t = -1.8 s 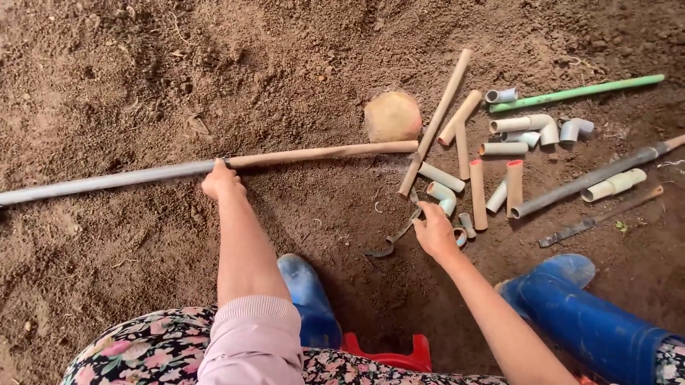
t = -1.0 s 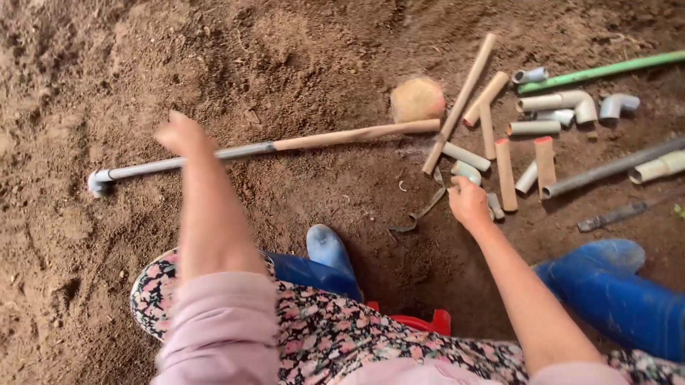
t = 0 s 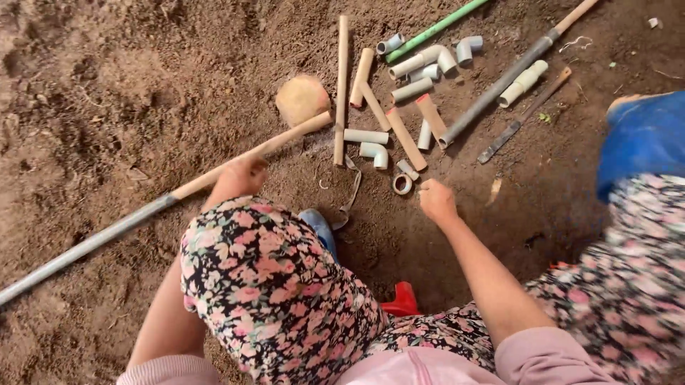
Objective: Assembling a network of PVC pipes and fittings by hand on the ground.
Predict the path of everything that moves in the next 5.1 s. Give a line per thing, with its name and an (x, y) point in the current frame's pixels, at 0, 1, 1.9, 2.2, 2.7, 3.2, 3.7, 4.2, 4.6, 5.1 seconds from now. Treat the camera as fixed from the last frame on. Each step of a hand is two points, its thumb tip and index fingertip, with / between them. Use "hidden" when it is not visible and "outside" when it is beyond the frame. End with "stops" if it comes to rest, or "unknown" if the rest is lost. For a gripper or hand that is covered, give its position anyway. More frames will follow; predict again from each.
long tan and gray joined pipe: (173, 197) (199, 145) (195, 149) (195, 149) (195, 149) (199, 137) (209, 95) (290, 36) stops
saw blade with black taped handle: (524, 115) (523, 97) (494, 108) (473, 99) (455, 105) (459, 109) (447, 110) (441, 106) (444, 111) (457, 104)
thin medium-length tan pipe: (341, 91) (341, 91) (342, 93) (346, 96) (365, 111) (358, 163) stops
green pipe: (444, 25) (444, 25) (444, 25) (444, 25) (444, 25) (444, 25) (444, 25) (443, 28) (435, 21) (296, 115)
left hand: (264, 175)/(268, 166) (295, 140)/(295, 128) (346, 117)/(345, 108) (347, 105)/(346, 95) (350, 124)/(359, 108) (280, 143)/(281, 134) (263, 87)/(267, 79) (402, 62)/(403, 60) (389, 61)/(390, 55) (227, 160)/(231, 151)
right hand: (419, 191)/(423, 183) (493, 143)/(504, 143) (470, 157)/(475, 154) (456, 157)/(460, 155) (440, 165)/(443, 165) (439, 168)/(443, 167) (436, 166)/(440, 166) (432, 166)/(432, 164) (433, 165)/(434, 166) (443, 156)/(441, 159)

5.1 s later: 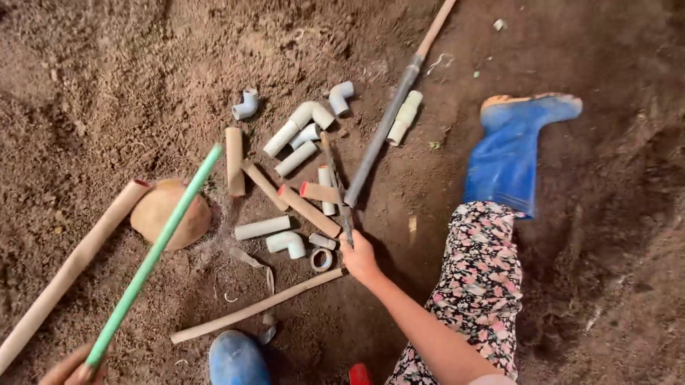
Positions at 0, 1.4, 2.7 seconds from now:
saw blade with black taped handle: (336, 187) (280, 212) (362, 205)
green pipe: (153, 257) (155, 263) (130, 337)
left hand: (70, 368)/(73, 348) (174, 198)/(167, 189) (211, 339)/(207, 337)
right hand: (344, 239)/(342, 241) (313, 265)/(315, 250) (408, 238)/(415, 222)

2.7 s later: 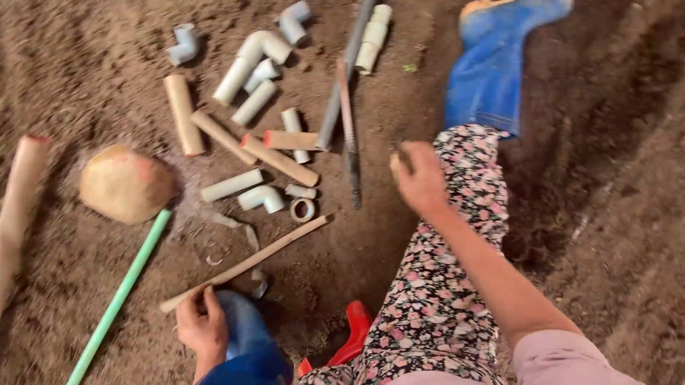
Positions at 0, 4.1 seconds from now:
right hand: (402, 166)/(409, 147) (337, 242)/(337, 227)

